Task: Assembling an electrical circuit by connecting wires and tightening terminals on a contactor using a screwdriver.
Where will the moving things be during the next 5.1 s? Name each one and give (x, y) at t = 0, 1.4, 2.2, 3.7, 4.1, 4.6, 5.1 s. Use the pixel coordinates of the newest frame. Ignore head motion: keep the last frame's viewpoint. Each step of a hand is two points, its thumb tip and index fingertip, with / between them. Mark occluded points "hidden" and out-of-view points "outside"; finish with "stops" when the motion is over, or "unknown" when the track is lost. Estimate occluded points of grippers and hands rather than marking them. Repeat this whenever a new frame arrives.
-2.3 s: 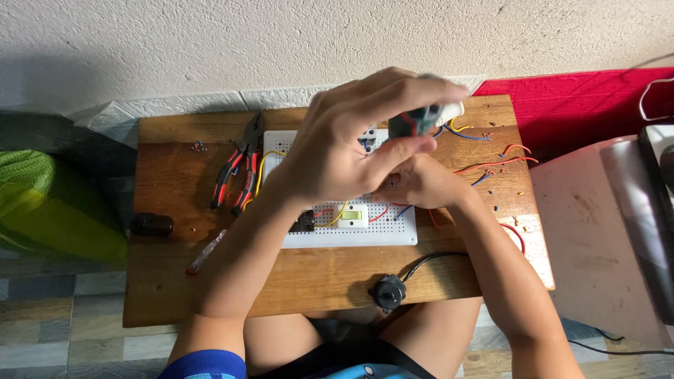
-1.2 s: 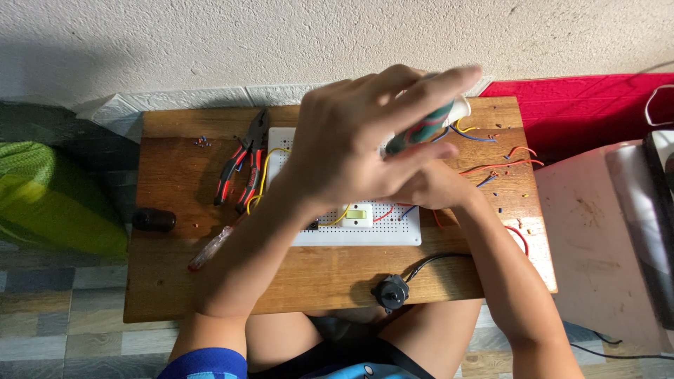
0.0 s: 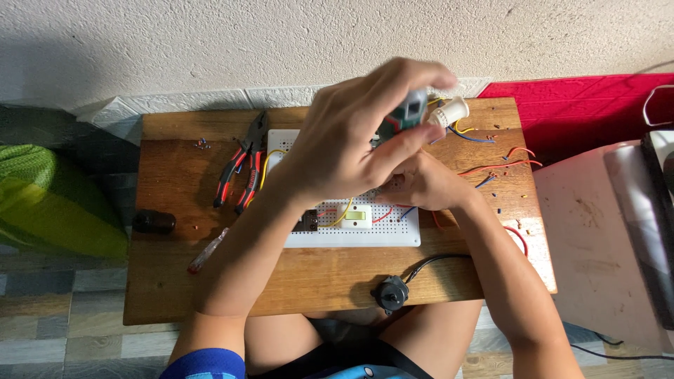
green and grey screwdriver: (397, 126) (417, 150) (403, 144) (400, 162) (395, 96) (403, 150) (409, 169)
left hand: (441, 128)/(446, 90) (451, 140)/(483, 106) (446, 142)/(441, 133) (443, 177)/(453, 173) (443, 103)/(437, 77) (443, 164)/(468, 120) (436, 169)/(448, 167)
right hand: (379, 199)/(373, 188) (378, 195)/(372, 168) (373, 189)/(360, 150) (373, 196)/(377, 183) (385, 192)/(380, 173) (384, 185)/(374, 156) (384, 180)/(374, 155)

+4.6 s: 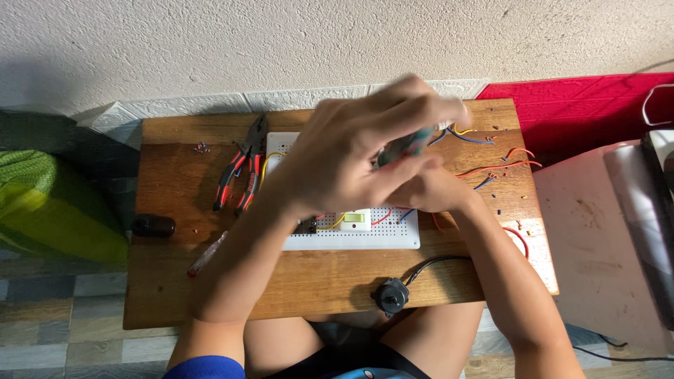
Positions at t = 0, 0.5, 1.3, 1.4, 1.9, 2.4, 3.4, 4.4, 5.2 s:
green and grey screwdriver: (398, 151) (404, 169) (407, 168) (416, 151) (418, 164) (405, 153) (388, 169) (404, 151) (417, 162)
left hand: (438, 164)/(461, 119) (431, 169)/(442, 166) (443, 172)/(493, 141) (432, 158)/(478, 89) (458, 171)/(487, 129) (460, 146)/(464, 78) (407, 157)/(450, 128) (469, 124)/(446, 64) (472, 168)/(467, 115)
right hand: (382, 187)/(372, 157) (382, 182)/(372, 157) (387, 194)/(378, 184) (386, 193)/(377, 182) (385, 189)/(379, 175) (378, 201)/(374, 183) (374, 204)/(379, 184) (373, 188)/(362, 141) (375, 187)/(375, 169)

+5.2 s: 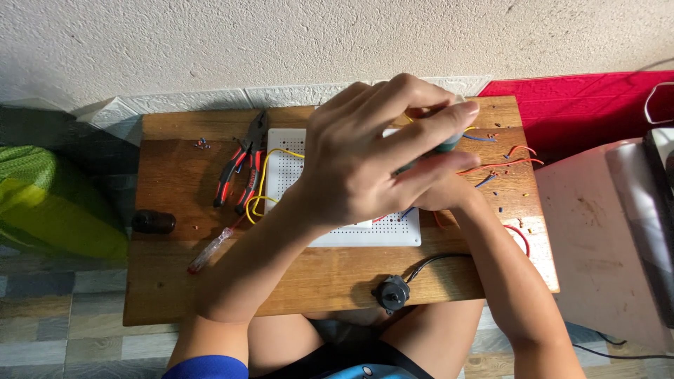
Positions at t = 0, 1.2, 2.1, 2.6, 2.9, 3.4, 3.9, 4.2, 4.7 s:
green and grey screwdriver: (421, 156) (411, 136) (404, 97) (408, 113) (407, 126) (406, 131) (411, 139) (412, 150) (409, 144)
left hand: (476, 161)/(473, 108) (450, 145)/(461, 109) (450, 106)/(446, 68) (455, 115)/(452, 43) (434, 122)/(460, 72) (456, 112)/(444, 59) (443, 150)/(474, 126) (467, 156)/(472, 89) (457, 133)/(452, 93)
right hand: (377, 183)/(377, 166) (375, 201)/(376, 172) (382, 194)/(371, 174) (378, 200)/(380, 181) (384, 184)/(364, 173) (376, 195)/(369, 152) (377, 200)/(374, 183) (372, 196)/(361, 171) (381, 193)/(368, 177)

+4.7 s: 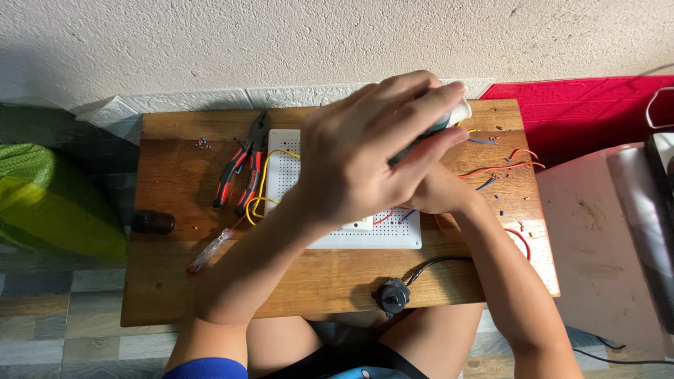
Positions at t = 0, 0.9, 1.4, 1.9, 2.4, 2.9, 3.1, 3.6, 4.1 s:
left hand: (460, 134)/(456, 94) (429, 166)/(461, 134) (449, 115)/(452, 66) (474, 141)/(471, 80) (427, 177)/(463, 140) (455, 134)/(469, 93) (439, 173)/(468, 135) (454, 137)/(474, 98) (466, 126)/(452, 65)
right hand: (382, 194)/(368, 177) (379, 203)/(389, 188) (374, 198)/(368, 171) (378, 200)/(379, 178) (377, 203)/(377, 138) (381, 200)/(375, 191) (375, 202)/(390, 188) (379, 197)/(370, 174) (378, 200)/(378, 185)

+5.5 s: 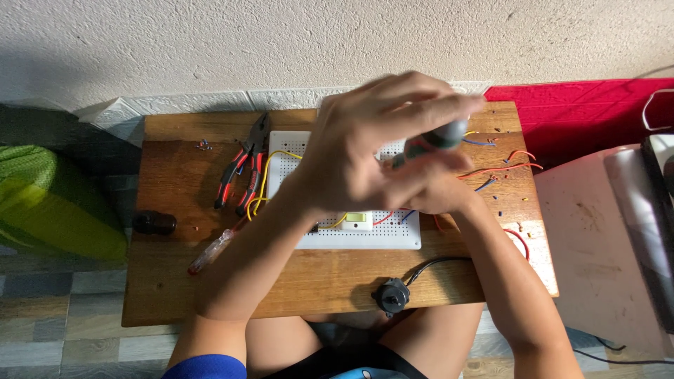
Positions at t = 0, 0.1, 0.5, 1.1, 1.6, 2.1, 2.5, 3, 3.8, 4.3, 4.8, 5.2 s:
green and grey screwdriver: (417, 148) (414, 156) (402, 167) (397, 123) (405, 132) (413, 155) (412, 149) (412, 149) (419, 144) (418, 153) (405, 154) (416, 152)
left hand: (465, 163)/(478, 103) (488, 167)/(455, 105) (420, 155)/(456, 125) (431, 103)/(445, 72) (458, 109)/(434, 47) (440, 150)/(475, 111) (458, 139)/(480, 99) (477, 133)/(458, 74) (464, 127)/(468, 76) (476, 147)/(470, 84) (430, 152)/(464, 110) (458, 135)/(470, 81)
right hand: (386, 173)/(377, 170) (382, 176)/(372, 165) (376, 204)/(374, 171) (376, 202)/(381, 194) (374, 196)/(367, 170) (378, 205)/(382, 186) (380, 189)/(357, 175) (378, 201)/(373, 179) (384, 181)/(370, 154) (387, 193)/(371, 176) (376, 207)/(388, 192) (381, 190)/(373, 168)

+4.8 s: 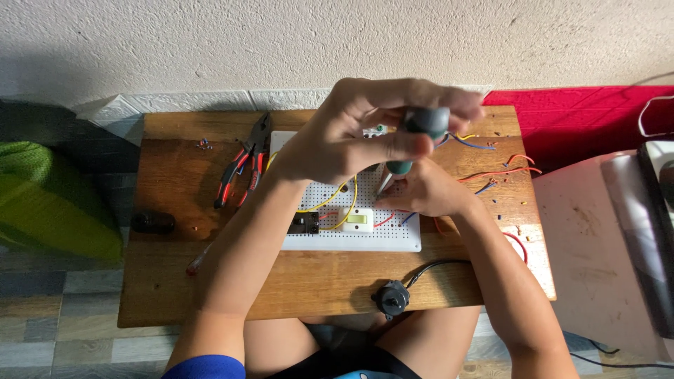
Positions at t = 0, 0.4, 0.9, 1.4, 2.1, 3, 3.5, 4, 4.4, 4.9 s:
green and grey screwdriver: (408, 153) (418, 151) (417, 149) (407, 150) (415, 152) (420, 141) (419, 142) (424, 143) (440, 135) (201, 292)
left hand: (434, 151)/(468, 109) (461, 135)/(473, 80) (477, 162)/(486, 85) (423, 153)/(460, 107) (437, 159)/(473, 110) (450, 139)/(482, 80) (446, 140)/(482, 84) (449, 143)/(484, 83) (451, 133)/(475, 55) (183, 305)/(63, 345)
right hand: (376, 207)/(387, 193) (380, 190)/(373, 168) (378, 205)/(381, 184) (375, 206)/(378, 191) (376, 206)/(381, 187) (383, 200)/(379, 171) (384, 200)/(379, 178) (377, 197)/(373, 180) (392, 216)/(375, 190) (386, 211)/(373, 187)

